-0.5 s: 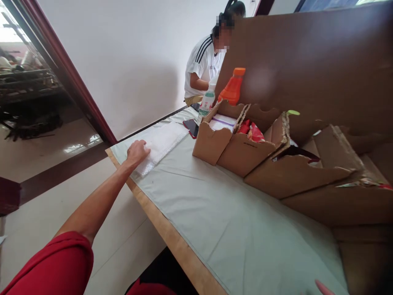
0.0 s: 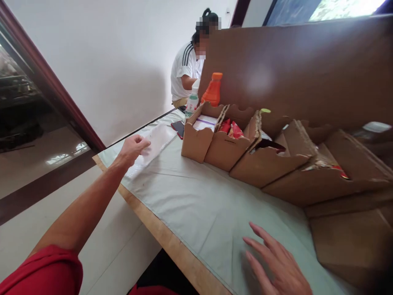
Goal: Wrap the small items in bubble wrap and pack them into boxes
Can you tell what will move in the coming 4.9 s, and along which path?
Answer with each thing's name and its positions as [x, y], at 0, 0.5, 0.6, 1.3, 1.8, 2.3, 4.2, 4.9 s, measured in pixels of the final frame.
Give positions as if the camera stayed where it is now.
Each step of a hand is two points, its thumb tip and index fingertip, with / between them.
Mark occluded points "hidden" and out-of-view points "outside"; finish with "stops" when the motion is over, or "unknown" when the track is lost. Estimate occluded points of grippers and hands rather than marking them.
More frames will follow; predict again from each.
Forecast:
cardboard box with red snack packets: [355, 242] [355, 242] [355, 242] [355, 242] [355, 242] [355, 242] [355, 242] outside
bubble wrap sheet: [150, 149] [281, 269] [285, 261] [272, 251] [273, 249] [266, 251] hidden outside
left hand: [151, 144]/[148, 146] outside outside/[243, 290] [251, 286]/[229, 240] [240, 249]/[241, 226] [243, 255]/[251, 250] outside outside

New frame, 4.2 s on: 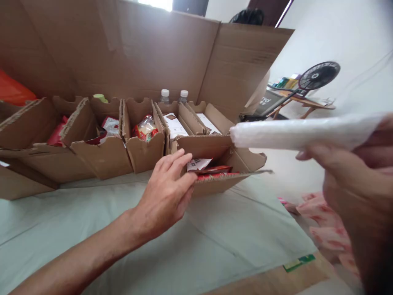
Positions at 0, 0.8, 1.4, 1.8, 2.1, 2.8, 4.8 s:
cardboard box with red snack packets: [218, 166] [214, 167] [214, 171] [166, 216] [172, 173] [134, 175] [244, 142]
bubble wrap sheet: [304, 134] [221, 161] [224, 164] [185, 201] [182, 169] hidden hidden
left hand: [188, 183]/[198, 178] [184, 187]/[198, 178] [191, 195]/[178, 165] [113, 280]/[113, 245] [69, 279]/[71, 226] unknown
right hand: [301, 141]/[324, 121] [223, 157]/[224, 158] [231, 188]/[228, 174] [193, 252]/[192, 236] [196, 242]/[206, 214] outside/[198, 243] [236, 161]/[266, 147]

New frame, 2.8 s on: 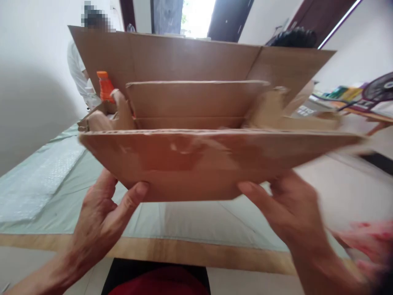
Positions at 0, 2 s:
cardboard box with red snack packets: [203, 147] [276, 149]
left hand: [149, 177]/[145, 168] [219, 209]/[225, 192]
right hand: [242, 179]/[247, 172] [266, 164]/[300, 156]

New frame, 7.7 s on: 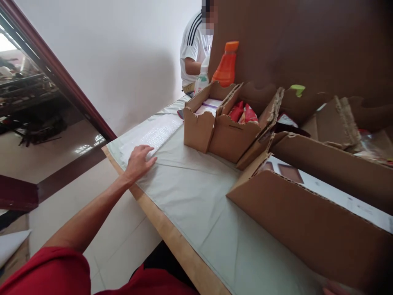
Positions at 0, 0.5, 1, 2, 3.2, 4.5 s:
bubble wrap sheet: [150, 135] [154, 135] [159, 145] [215, 259] [209, 264] [219, 247]
left hand: [155, 157]/[157, 150] [147, 144]/[146, 147] [160, 173]/[161, 177] outside outside [185, 261]/[186, 241]

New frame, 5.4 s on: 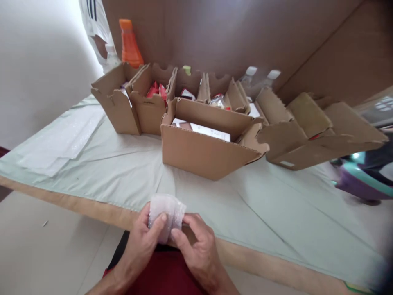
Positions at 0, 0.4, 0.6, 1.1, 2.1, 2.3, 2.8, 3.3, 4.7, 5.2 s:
cardboard box with white carton: [209, 141] [209, 141] [209, 141] [209, 141] [209, 141] [209, 141] [210, 138] [144, 146] [356, 216] [375, 198]
bubble wrap sheet: [166, 216] [197, 215] [195, 217] [287, 117] [243, 142] [247, 143] [247, 143] [205, 146] [381, 242] [392, 235]
left hand: [166, 208]/[167, 204] [192, 232]/[189, 197] [192, 230]/[197, 208] [173, 213]/[179, 197] [174, 214]/[182, 202] [169, 209]/[175, 200] [183, 150]/[174, 133] [134, 176]/[118, 151] [236, 194]/[235, 171] [278, 150]/[310, 129]
right hand: [179, 221]/[176, 223] [200, 211]/[195, 200] [206, 219]/[202, 201] [306, 110]/[308, 103] [240, 136]/[245, 147] [252, 128]/[252, 138] [235, 167]/[237, 151] [198, 166]/[201, 144] [327, 240]/[344, 227] [317, 216]/[391, 227]

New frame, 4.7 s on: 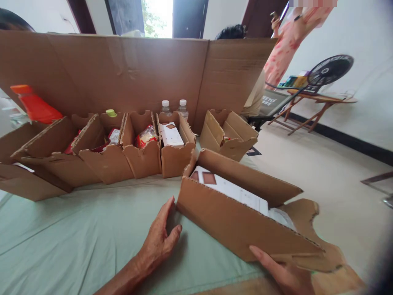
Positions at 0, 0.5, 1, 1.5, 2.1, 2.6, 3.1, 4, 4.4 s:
cardboard box with white carton: [246, 211] [242, 194] [235, 185] [229, 185] [207, 161] [205, 143] [194, 138] stops
cardboard box with white carton: [176, 145] [176, 145] [176, 145] [176, 145] [176, 145] [176, 145] [176, 145] [176, 145] [168, 190]
bubble wrap sheet: [281, 219] [281, 210] [268, 196] [268, 199] hidden hidden hidden hidden hidden
left hand: [177, 224]/[173, 197] [180, 172]/[189, 151] [165, 151]/[172, 144] [167, 151]/[170, 151] [171, 152]/[173, 152] [172, 152]/[178, 146] [127, 230]/[136, 214] [139, 237]/[144, 210] [132, 233]/[123, 204]
right hand: [251, 238]/[260, 216] [237, 218]/[276, 204] [229, 211]/[279, 199] [227, 213]/[287, 206] [201, 190]/[234, 174] [207, 172]/[219, 156] [200, 175]/[200, 164] unknown

